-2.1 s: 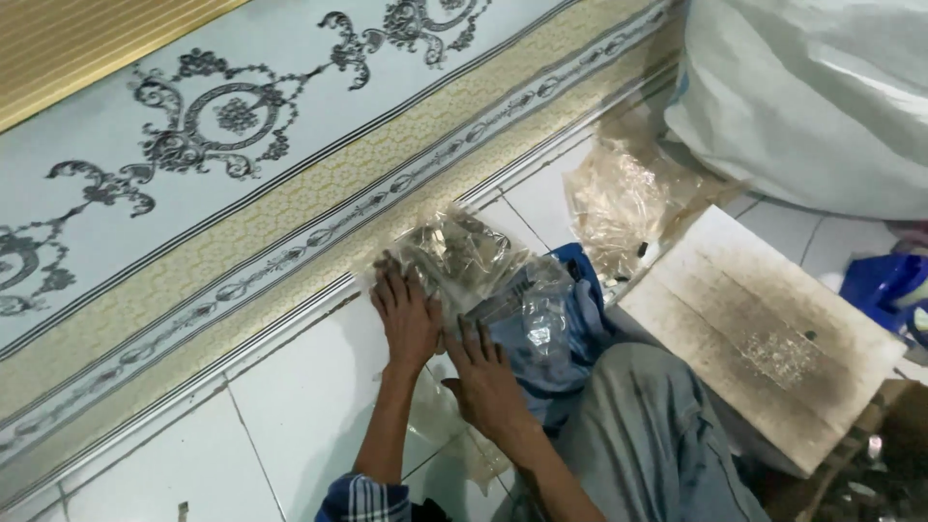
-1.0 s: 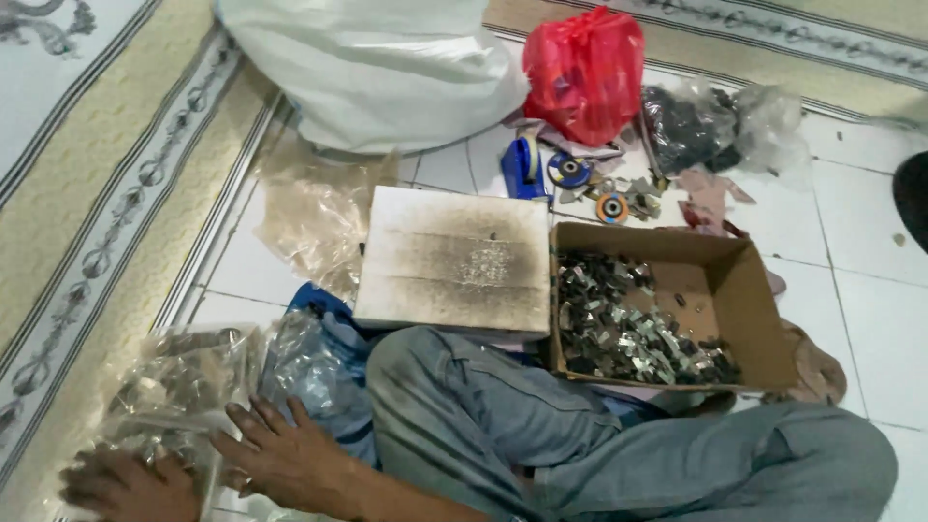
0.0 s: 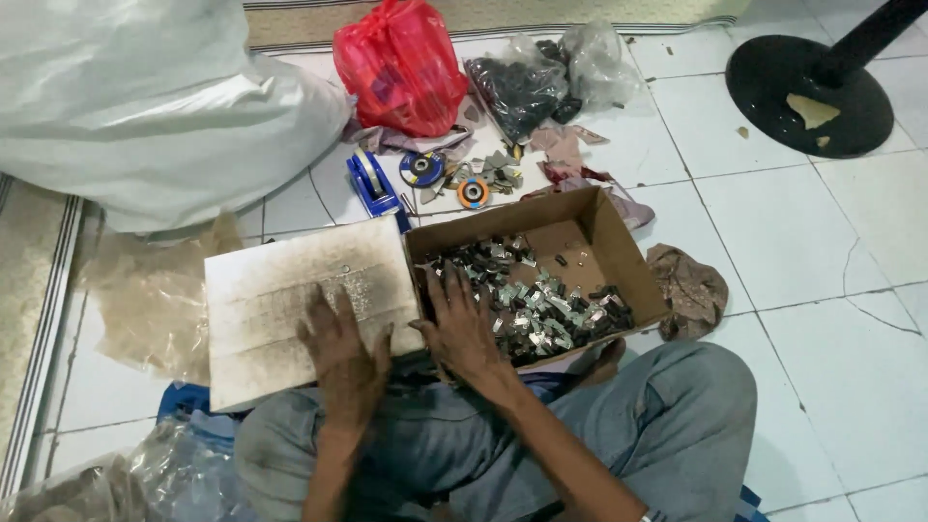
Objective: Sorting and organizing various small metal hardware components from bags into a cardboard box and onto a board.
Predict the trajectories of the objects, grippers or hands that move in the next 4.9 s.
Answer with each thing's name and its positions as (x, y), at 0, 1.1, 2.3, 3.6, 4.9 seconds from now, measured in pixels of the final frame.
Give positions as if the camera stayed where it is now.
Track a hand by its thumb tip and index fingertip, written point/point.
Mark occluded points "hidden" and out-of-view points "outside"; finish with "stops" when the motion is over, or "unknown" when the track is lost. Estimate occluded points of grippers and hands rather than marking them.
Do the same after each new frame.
left hand: (394, 330)/(340, 289) (472, 359)/(469, 373) (467, 346)/(474, 312) (463, 340)/(454, 310) (465, 367)/(471, 353)
right hand: (413, 321)/(430, 268) (506, 346)/(507, 329) (489, 325)/(487, 314) (500, 325)/(500, 311) (497, 342)/(487, 334)

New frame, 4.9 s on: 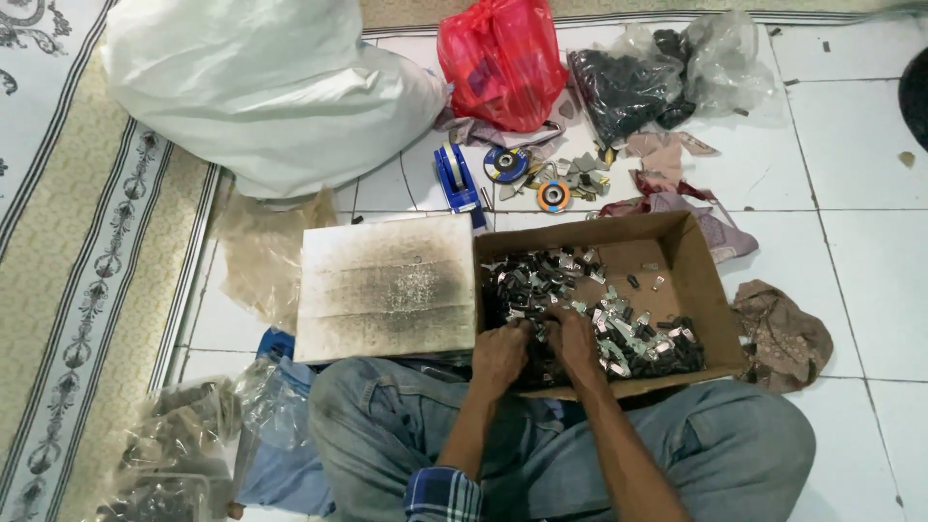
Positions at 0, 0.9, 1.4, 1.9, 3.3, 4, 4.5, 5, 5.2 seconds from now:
small black hardware piece: hidden (545, 373) (536, 396) (494, 423) (325, 292) (322, 279) stops
left hand: (516, 345)/(523, 332) (535, 383)/(542, 369) (529, 409)/(535, 388) (491, 426)/(499, 414) (330, 303)/(319, 294) (335, 308)/(303, 301) (379, 291)/(369, 275) (530, 327)/(534, 332) (522, 330)/(526, 336)
right hand: (549, 326)/(541, 317) (565, 381)/(565, 365) (562, 404)/(556, 395) (519, 429)/(514, 412) (344, 304)/(335, 278) (355, 295)/(343, 264) (452, 296)/(441, 279) (567, 318)/(564, 303) (557, 323)/(557, 308)

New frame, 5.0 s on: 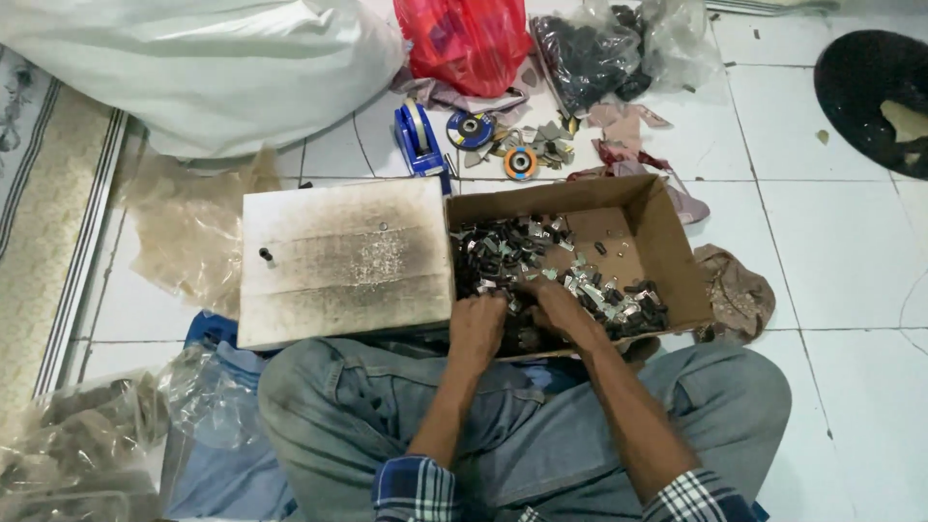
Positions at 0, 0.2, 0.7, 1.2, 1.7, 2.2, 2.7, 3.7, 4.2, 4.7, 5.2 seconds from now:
left hand: (491, 311)/(496, 316) (483, 314)/(486, 321) (494, 312)/(500, 296) (490, 321)/(497, 294) (493, 307)/(497, 294) (501, 306)/(498, 298) (493, 317)/(498, 295) (503, 285)/(503, 275) (494, 284)/(499, 277) (499, 294)/(499, 282) (501, 295)/(502, 283)
right hand: (528, 302)/(525, 287) (517, 308)/(517, 293) (512, 307)/(507, 294) (526, 279)/(526, 268) (516, 277)/(518, 265) (510, 267)/(511, 265) (511, 280)/(502, 265) (530, 281)/(531, 270) (527, 284)/(527, 279) (525, 286)/(530, 281) (521, 291)/(521, 287)

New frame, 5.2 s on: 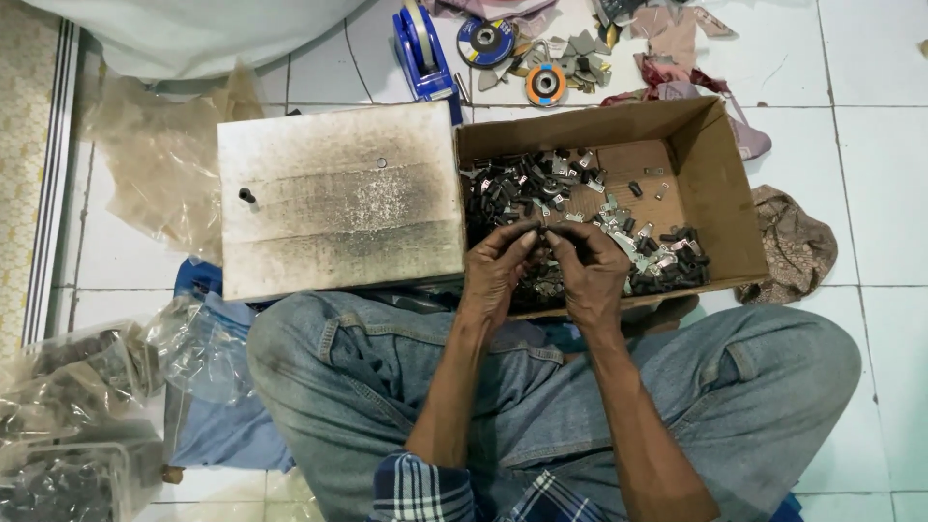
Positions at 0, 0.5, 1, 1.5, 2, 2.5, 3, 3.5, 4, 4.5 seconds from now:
small black hardware piece: (541, 233) (543, 237) (559, 250) (536, 228) (326, 197) (290, 186) (280, 176) stops
left hand: (531, 238)/(532, 224) (532, 243)/(533, 232) (550, 258)/(548, 246) (518, 249)/(520, 227) (303, 234)/(293, 210) (268, 213)/(269, 199) (281, 200)/(273, 190) (370, 229)/(328, 189) (514, 234)/(519, 205) (545, 244)/(535, 271)
right hand: (556, 234)/(556, 230) (554, 241)/(551, 241) (573, 261)/(560, 255) (537, 252)/(549, 229) (312, 201)/(302, 188) (279, 194)/(275, 181) (281, 187)/(280, 160) (321, 196)/(311, 178) (600, 218)/(593, 206) (571, 271)/(571, 255)

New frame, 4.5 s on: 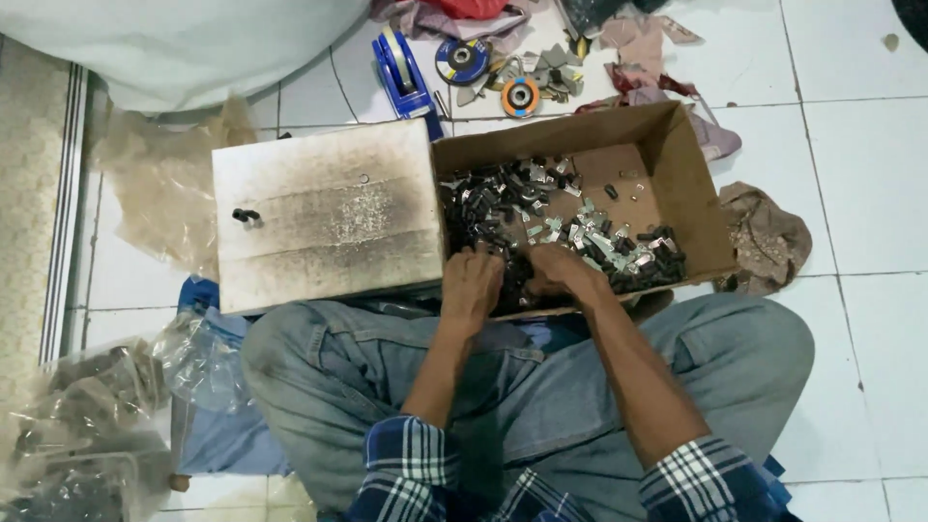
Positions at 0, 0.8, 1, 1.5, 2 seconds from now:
right hand: (535, 278)/(537, 263) (539, 247)/(536, 240) (536, 236)/(537, 233) (541, 247)/(533, 240) (548, 256)/(552, 257)

